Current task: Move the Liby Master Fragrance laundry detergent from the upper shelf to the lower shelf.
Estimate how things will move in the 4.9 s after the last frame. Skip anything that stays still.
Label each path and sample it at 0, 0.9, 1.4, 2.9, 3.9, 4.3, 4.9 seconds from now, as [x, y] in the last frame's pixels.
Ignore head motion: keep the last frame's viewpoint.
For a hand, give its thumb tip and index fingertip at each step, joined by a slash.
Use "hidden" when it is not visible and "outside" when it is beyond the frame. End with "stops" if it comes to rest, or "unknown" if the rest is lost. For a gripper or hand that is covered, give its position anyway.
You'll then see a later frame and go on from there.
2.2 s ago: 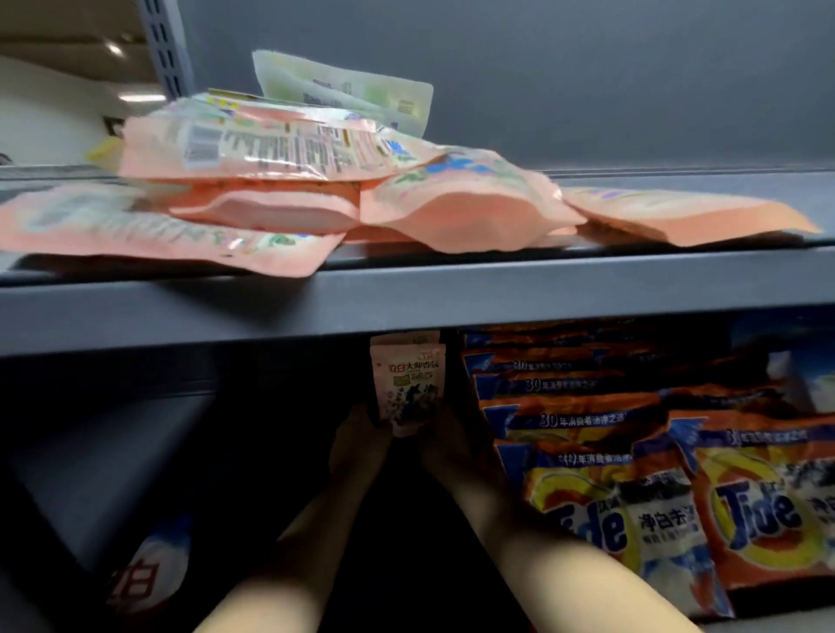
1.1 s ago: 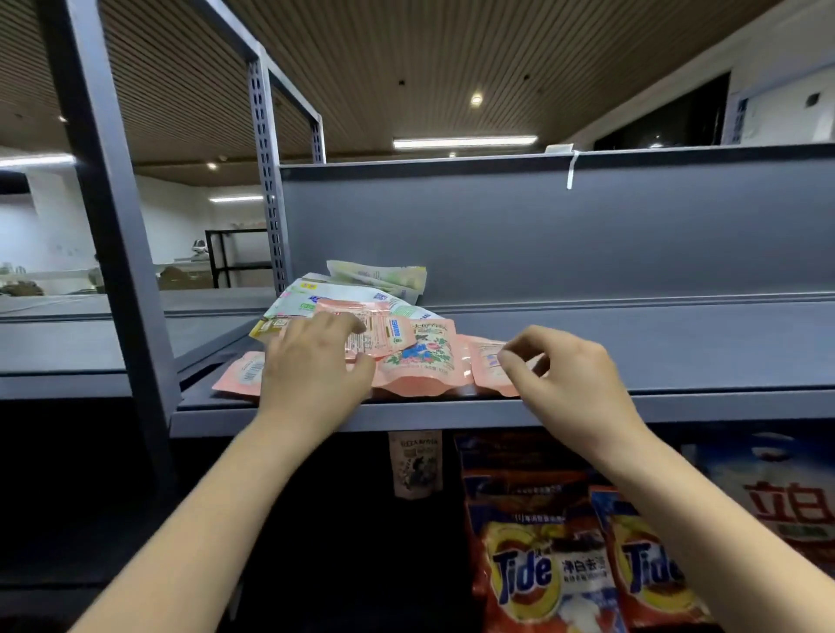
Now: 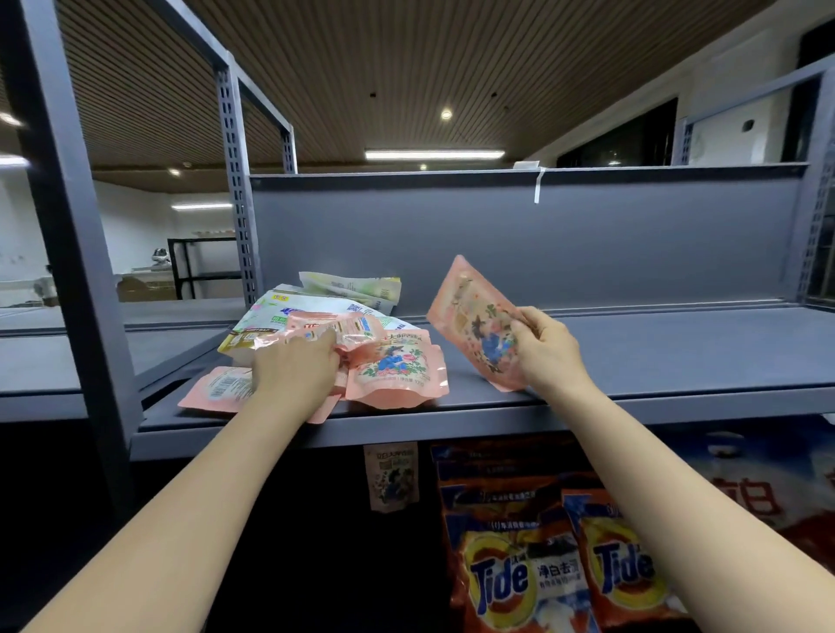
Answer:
pink Liby detergent pouch: [478, 322] [496, 396] [472, 509] [392, 480] [388, 454] stops
pink Liby detergent pouch: [317, 334] [292, 324] [325, 508] [341, 532] [394, 503] [387, 502] [385, 504]
left hand: [329, 341]/[331, 326] [255, 323]/[267, 326] [295, 502]/[296, 532] [316, 527]/[325, 524] [385, 511]/[366, 486] [375, 516]/[352, 501] [397, 540]/[388, 549]
right hand: [516, 323]/[493, 318] [515, 367]/[505, 370] [496, 486]/[491, 485] [398, 483]/[404, 471] [414, 517]/[425, 514] [405, 516]/[418, 501] [428, 551]/[432, 525]

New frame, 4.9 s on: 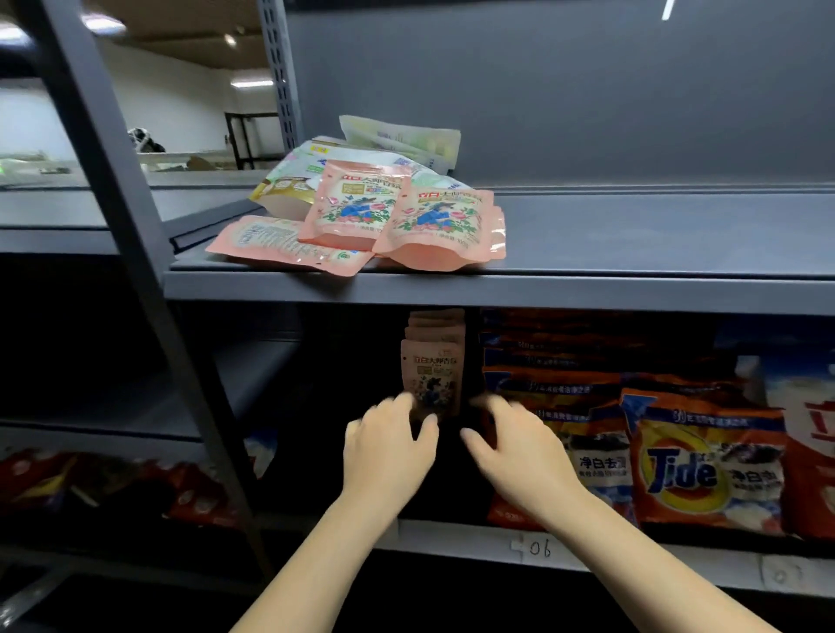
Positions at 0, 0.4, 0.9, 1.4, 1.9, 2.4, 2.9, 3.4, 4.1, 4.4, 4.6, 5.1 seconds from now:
pink Liby detergent pouch: [440, 228] [440, 228] [432, 225] [463, 217] [487, 259] [495, 433] [432, 420] [423, 379] [427, 363] stops
pink Liby detergent pouch: [356, 204] [356, 204] [358, 208] [362, 202] [316, 240] [373, 454] [372, 452] [392, 437] [419, 415] [431, 410] stops
left hand: [431, 408]/[421, 415] [378, 248]/[376, 277] [327, 192]/[313, 191] [333, 193]/[326, 192] [276, 219]/[280, 213] [330, 423]/[352, 427] [335, 438]/[345, 440] [360, 428]/[368, 426] [394, 410]/[397, 409] [408, 401]/[411, 400] [419, 415]/[416, 408] [421, 420]/[412, 410]
right hand: [463, 423]/[471, 400] [476, 279]/[471, 294] [430, 213]/[473, 218] [473, 209]/[470, 202] [530, 239]/[503, 233] [523, 428]/[504, 422] [453, 421]/[447, 407] [432, 398]/[438, 389] [454, 397]/[459, 384] [445, 416]/[451, 406] [456, 416]/[455, 410] [442, 432]/[457, 408]

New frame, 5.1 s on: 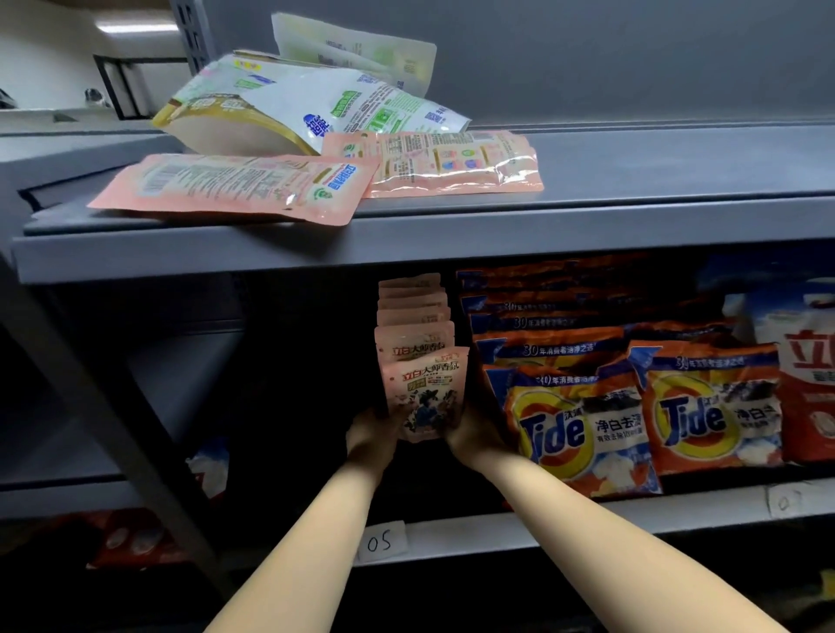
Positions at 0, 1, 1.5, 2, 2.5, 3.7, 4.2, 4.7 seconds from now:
pink Liby detergent pouch: [235, 187] [235, 187] [238, 181] [240, 181] [232, 179] [197, 45] [312, 327] [358, 472]
pink Liby detergent pouch: [436, 163] [436, 163] [411, 159] [425, 169] [448, 174] [692, 46] [597, 330] [481, 409]
left hand: [413, 405]/[399, 395] [437, 401]/[420, 402] [307, 192]/[282, 144] [281, 196]/[276, 140] [276, 183]/[267, 152] outside/[185, 57] [265, 317]/[274, 370] [295, 439]/[333, 481]
right hand: [439, 415]/[450, 385] [496, 401]/[490, 373] [470, 143]/[453, 151] [417, 174]/[410, 143] [451, 210]/[478, 153] [763, 38]/[720, 44] [618, 310]/[614, 300] [514, 394]/[504, 393]

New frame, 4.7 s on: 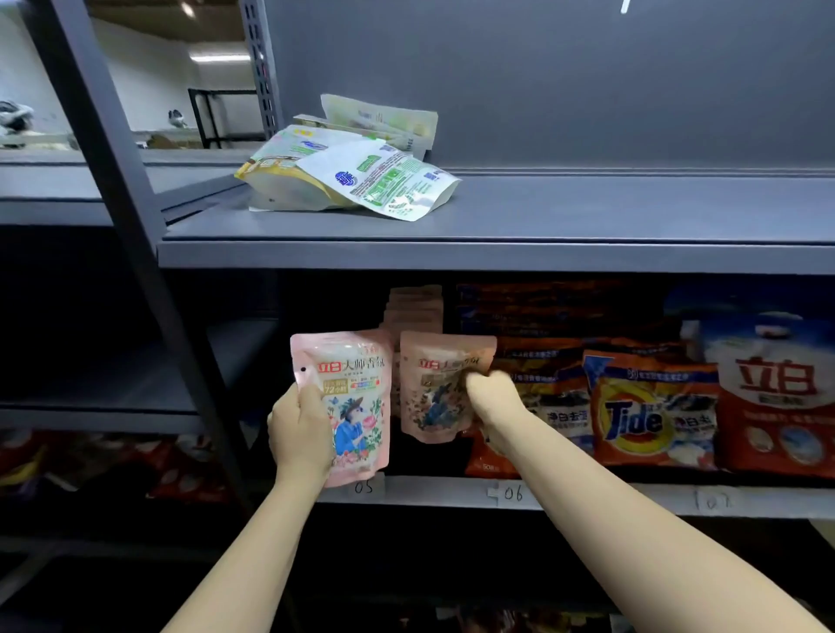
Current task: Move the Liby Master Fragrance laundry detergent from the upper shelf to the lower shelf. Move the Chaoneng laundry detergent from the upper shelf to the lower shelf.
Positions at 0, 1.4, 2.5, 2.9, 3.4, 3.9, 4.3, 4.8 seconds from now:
pink Liby detergent pouch: [343, 407] [410, 415] [412, 406] stops
pink Liby detergent pouch: [444, 385] [412, 359] stops
white Chaoneng detergent pouch: [381, 179] [381, 179] [381, 179] [381, 179] [381, 179] [393, 164] [424, 114] [442, 108]
white Chaoneng detergent pouch: [287, 171] [287, 171] [287, 171] [287, 171] [287, 171] [316, 170] [350, 186] [352, 159]
left hand: [305, 379]/[324, 405] [389, 414]/[393, 404] [395, 432]/[378, 430] [397, 374]/[380, 363] [294, 193]/[288, 192] [261, 156]/[245, 152] [294, 170]/[297, 167] [285, 162]/[291, 144]
right hand: [470, 376]/[467, 377] [429, 434]/[436, 408] [450, 432]/[455, 415] [433, 369]/[432, 348] [377, 198]/[377, 196] [388, 186]/[383, 181] [454, 127]/[439, 122] [474, 129]/[443, 154]

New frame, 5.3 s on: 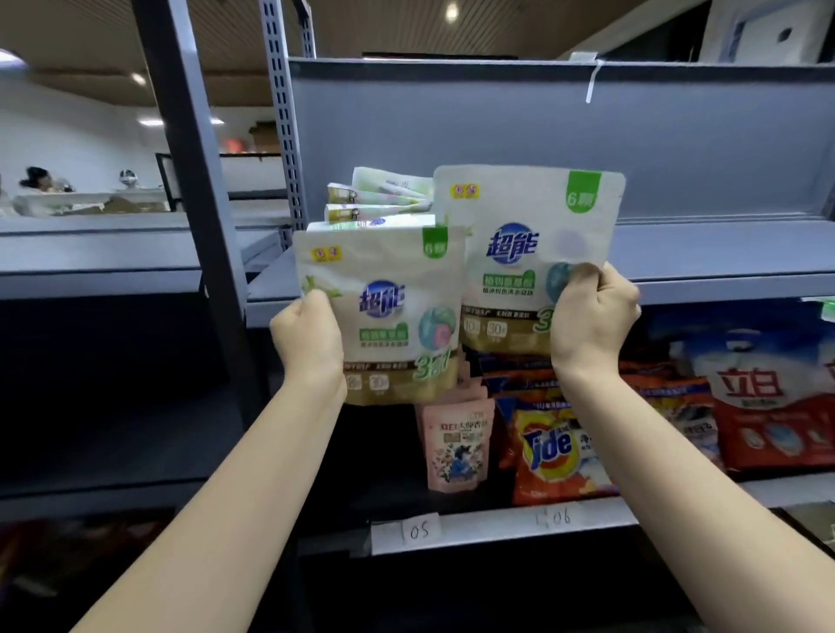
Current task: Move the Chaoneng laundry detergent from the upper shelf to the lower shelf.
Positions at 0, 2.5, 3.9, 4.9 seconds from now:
white Chaoneng detergent pouch: [522, 261] [358, 342] [358, 342] hidden
white Chaoneng detergent pouch: [384, 315] [363, 394] [359, 369] [363, 361]
white Chaoneng detergent pouch: [372, 222] [372, 222] [372, 222] [362, 247]
left hand: [320, 308]/[314, 317] [346, 406]/[336, 405] [343, 401]/[340, 395] [389, 267]/[372, 244]
right hand: [589, 262]/[569, 293] [382, 399]/[392, 402] [374, 406]/[387, 381] [460, 246]/[454, 248]

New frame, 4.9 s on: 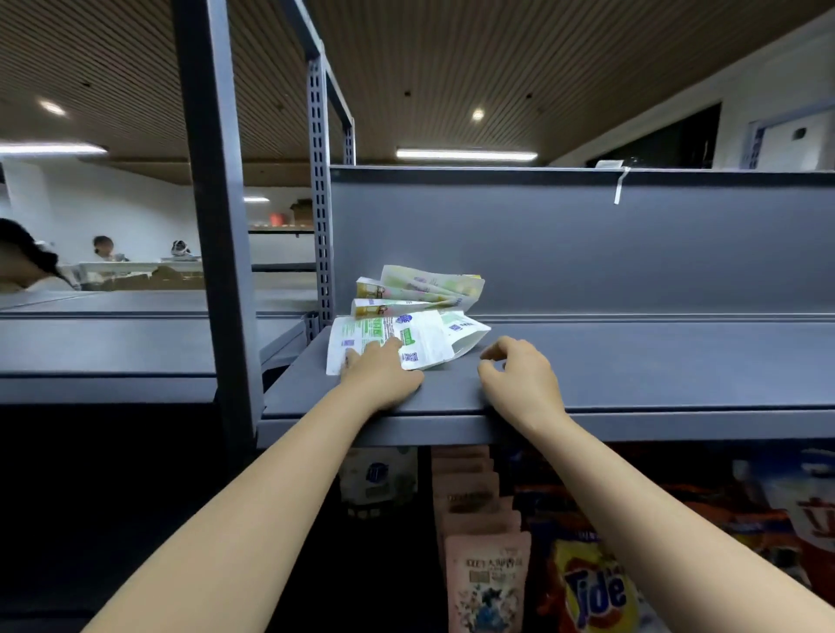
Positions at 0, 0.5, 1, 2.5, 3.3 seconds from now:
white Chaoneng detergent pouch: [388, 342] [352, 341] [378, 305] [382, 317] [362, 528]
white Chaoneng detergent pouch: [462, 332] [433, 338] [435, 331] [521, 312] [485, 501]
left hand: [415, 374]/[398, 345] [385, 340]/[385, 334] [375, 297]/[372, 312] [354, 319]/[369, 334] [321, 570]/[328, 563]
right hand: [492, 358]/[485, 358] [455, 344]/[454, 333] [400, 350]/[417, 338] [571, 324]/[558, 351] [561, 509]/[553, 553]

